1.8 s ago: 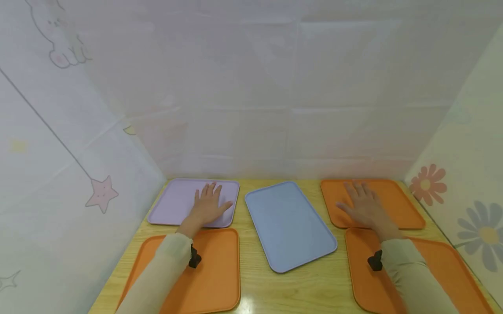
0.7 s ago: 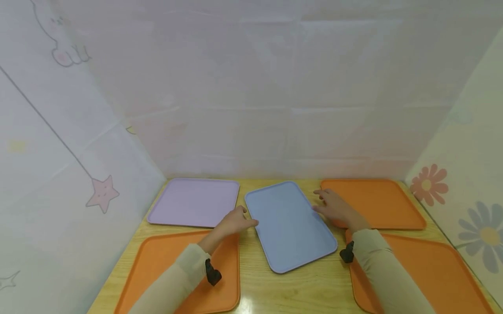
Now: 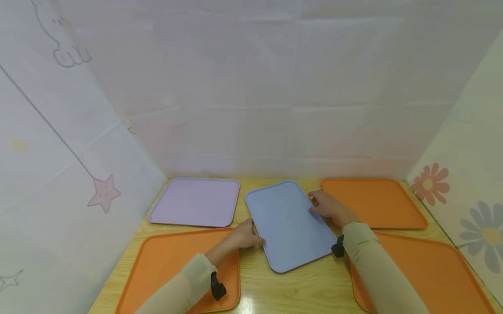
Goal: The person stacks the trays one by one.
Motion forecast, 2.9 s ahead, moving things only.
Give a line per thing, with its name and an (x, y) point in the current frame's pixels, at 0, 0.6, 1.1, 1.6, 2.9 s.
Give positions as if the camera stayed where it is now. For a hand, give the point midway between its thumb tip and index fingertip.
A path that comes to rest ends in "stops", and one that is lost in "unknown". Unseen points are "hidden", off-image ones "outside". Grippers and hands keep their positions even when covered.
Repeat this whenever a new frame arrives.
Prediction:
left hand: (254, 234) (253, 232) (252, 226) (251, 220) (251, 221)
right hand: (302, 202) (304, 203) (310, 209) (312, 209) (380, 226)

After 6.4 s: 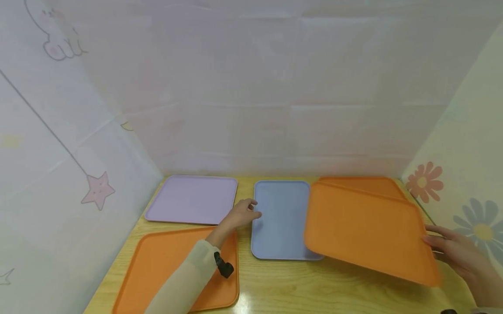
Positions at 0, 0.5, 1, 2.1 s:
orange tray: hidden (342, 219) (321, 216) hidden
left hand: (253, 208) (263, 204) (260, 207) unknown

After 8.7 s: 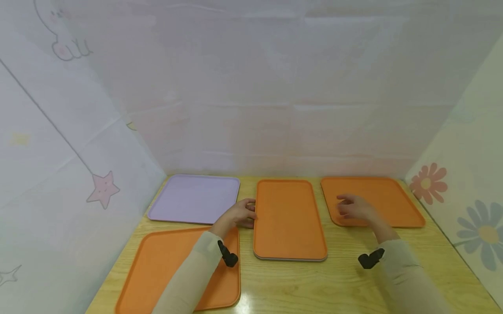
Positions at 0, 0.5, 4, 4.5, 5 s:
orange tray: (373, 201) (373, 201) (370, 192) (351, 190) (322, 185)
left hand: (251, 209) (251, 210) (252, 207) (254, 198) (250, 196)
right hand: (332, 202) (362, 201) (422, 212) (398, 215) (366, 212)

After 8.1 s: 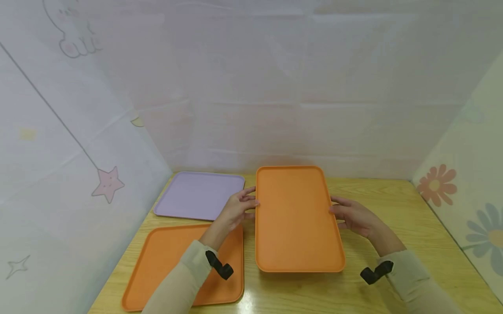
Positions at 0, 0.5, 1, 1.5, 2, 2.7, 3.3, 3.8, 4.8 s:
left hand: (252, 195) (253, 195) (254, 194) (255, 193) (255, 193) (256, 195) (256, 197) (255, 197) (211, 205)

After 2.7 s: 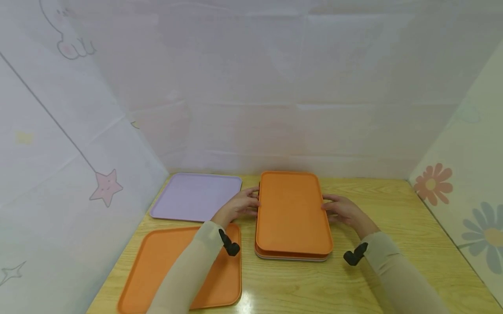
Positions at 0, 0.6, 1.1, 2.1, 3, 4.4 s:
left hand: (254, 196) (254, 198) (253, 198) (209, 207) (155, 227) unknown

